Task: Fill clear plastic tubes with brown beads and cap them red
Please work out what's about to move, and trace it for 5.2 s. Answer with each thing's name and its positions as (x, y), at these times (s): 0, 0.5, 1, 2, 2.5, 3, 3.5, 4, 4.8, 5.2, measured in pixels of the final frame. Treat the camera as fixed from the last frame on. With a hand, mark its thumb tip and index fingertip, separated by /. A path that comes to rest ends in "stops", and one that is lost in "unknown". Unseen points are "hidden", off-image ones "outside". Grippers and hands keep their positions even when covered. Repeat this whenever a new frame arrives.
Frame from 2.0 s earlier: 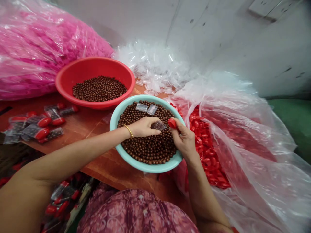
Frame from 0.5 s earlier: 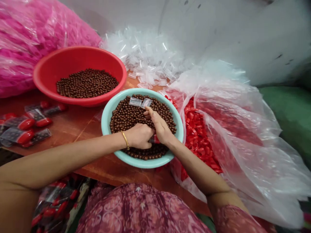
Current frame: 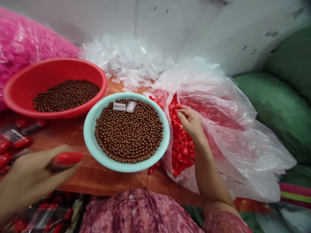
clear plastic tube: (120, 107) (120, 107) (121, 107) (138, 119) (142, 125) (135, 123) (134, 123) (135, 122) (136, 131) (135, 130)
red cap: hidden hidden (154, 115) (164, 118) (159, 120) (152, 118) (149, 118) (144, 119) (142, 130) (141, 129)

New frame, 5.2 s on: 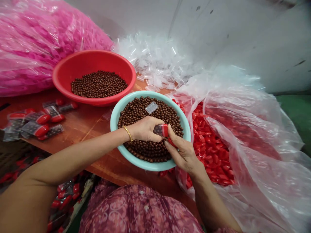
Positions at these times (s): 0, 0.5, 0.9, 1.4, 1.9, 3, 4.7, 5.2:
clear plastic tube: (159, 130) (161, 136) (158, 138) hidden hidden hidden hidden hidden
red cap: (166, 131) (168, 136) (163, 138) hidden hidden hidden hidden hidden
clear plastic tube: (152, 108) (152, 108) (152, 108) (152, 108) (152, 108) (149, 124) (165, 125) (165, 131)
red cap: hidden hidden hidden hidden hidden (174, 134) (180, 121) (174, 124)
right hand: (167, 143)/(169, 124) (176, 117)/(165, 109) (165, 118)/(155, 107) (202, 136)/(202, 133) (203, 140)/(206, 136) (171, 136)/(169, 133) (176, 126)/(173, 120) (169, 129)/(169, 126)

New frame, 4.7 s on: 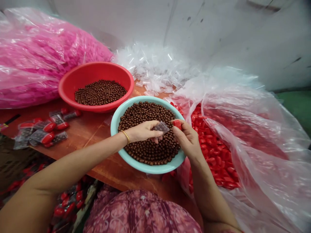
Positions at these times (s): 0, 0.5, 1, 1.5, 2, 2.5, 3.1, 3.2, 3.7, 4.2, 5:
clear plastic tube: (162, 128) (162, 134) (160, 134) (160, 131) (156, 131) (160, 137) (159, 139) (158, 138) hidden hidden hidden
red cap: (177, 124) (171, 126) (170, 126) (168, 124) (162, 128) (166, 136) (164, 138) (164, 137) hidden hidden hidden
left hand: (166, 135)/(163, 134) (165, 141)/(162, 139) (163, 139)/(161, 139) (163, 140)/(162, 135) (158, 137)/(157, 135) (160, 143)/(154, 145) stops
right hand: (173, 128)/(171, 123) (166, 131)/(166, 129) (164, 131)/(164, 128) (169, 124)/(162, 123) (162, 132)/(156, 119) (180, 111)/(155, 109) (174, 109)/(147, 110) (176, 107)/(148, 112) (192, 125)/(184, 121) (189, 144)/(199, 132) (199, 132)/(197, 125)

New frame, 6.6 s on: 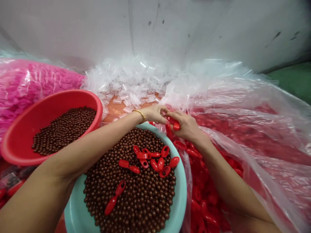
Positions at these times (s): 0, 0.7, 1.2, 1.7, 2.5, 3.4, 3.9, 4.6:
few red caps: (173, 123) (167, 162) (167, 162) (167, 162) (167, 162) (167, 162) hidden hidden
handful of clear plastic tubes: hidden (142, 117) (140, 118) (147, 111) (117, 153) stops
clear plastic tube: hidden hidden hidden hidden hidden (101, 180) (116, 193) hidden
red cap: hidden hidden hidden hidden hidden (123, 176) (132, 167) (135, 168)
left hand: (163, 124)/(169, 119) (138, 115)/(131, 115) (143, 113)/(140, 121) (148, 98)/(148, 103) (105, 171)/(104, 170) (97, 189)/(98, 182) (101, 188)/(118, 184) (109, 189)/(104, 197)
right hand: (170, 125)/(163, 117) (155, 128)/(146, 107) (147, 126)/(143, 112) (153, 116)/(147, 99) (138, 155)/(137, 146) (126, 186)/(130, 182) (133, 176)/(133, 171) (132, 176)/(133, 172)

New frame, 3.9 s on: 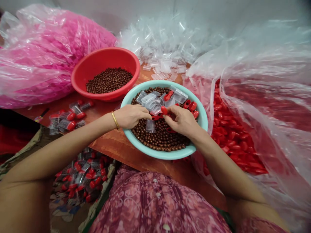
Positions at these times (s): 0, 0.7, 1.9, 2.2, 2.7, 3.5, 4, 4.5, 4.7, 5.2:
clear plastic tube: (150, 126) hidden (163, 111) (167, 111) (164, 110) (163, 109) (160, 106) (160, 104) (160, 106) (162, 110)
red cap: (165, 111) (169, 108) (183, 102) (184, 105) (181, 106) (185, 104) (186, 101) (179, 110) (177, 112) (169, 103)
left hand: (140, 119)/(151, 121) (143, 124)/(139, 129) (170, 120)/(171, 112) (174, 119)/(173, 115) (170, 117)/(170, 113) (169, 115)/(167, 115) (168, 110)/(168, 110) (170, 108)/(167, 107) (170, 110)/(167, 109) (169, 114)/(169, 112)
right hand: (165, 116)/(164, 115) (168, 112)/(167, 112) (179, 109)/(177, 107) (174, 112)/(172, 109) (174, 108)/(176, 110) (173, 112)/(172, 107) (182, 101)/(179, 102) (172, 111)/(174, 109) (172, 115)/(171, 110) (172, 108)/(165, 99)

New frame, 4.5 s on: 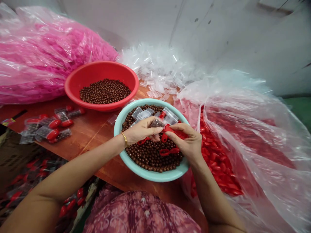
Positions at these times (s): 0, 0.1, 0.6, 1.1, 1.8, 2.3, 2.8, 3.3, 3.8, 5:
clear plastic tube: (157, 124) (157, 125) (158, 129) (157, 132) (160, 144) (157, 142) hidden hidden hidden hidden
red cap: (174, 131) (171, 132) (166, 124) (162, 130) (165, 143) (164, 141) hidden hidden hidden hidden
red cap: (170, 152) (170, 152) (170, 152) (170, 152) (170, 152) (170, 152) (164, 148) (166, 139) (170, 134) (183, 133)
clear plastic tube: hidden hidden (135, 128) (135, 128) (135, 128) (135, 128) (135, 128) (141, 122) hidden hidden
left hand: (167, 130)/(163, 127) (167, 131)/(163, 129) (165, 135)/(164, 132) (162, 138)/(163, 134) (159, 151)/(155, 151) (159, 146)/(156, 145) (73, 150)/(76, 145) (145, 124)/(135, 122) (138, 144)/(136, 147) (148, 147)/(146, 150)
right hand: (167, 132)/(169, 130) (167, 135)/(166, 130) (168, 129)/(162, 119) (166, 137)/(161, 121) (173, 110)/(150, 110) (199, 110)/(166, 109) (163, 150)/(165, 149) (166, 142)/(167, 138) (172, 139)/(167, 133) (180, 137)/(180, 130)

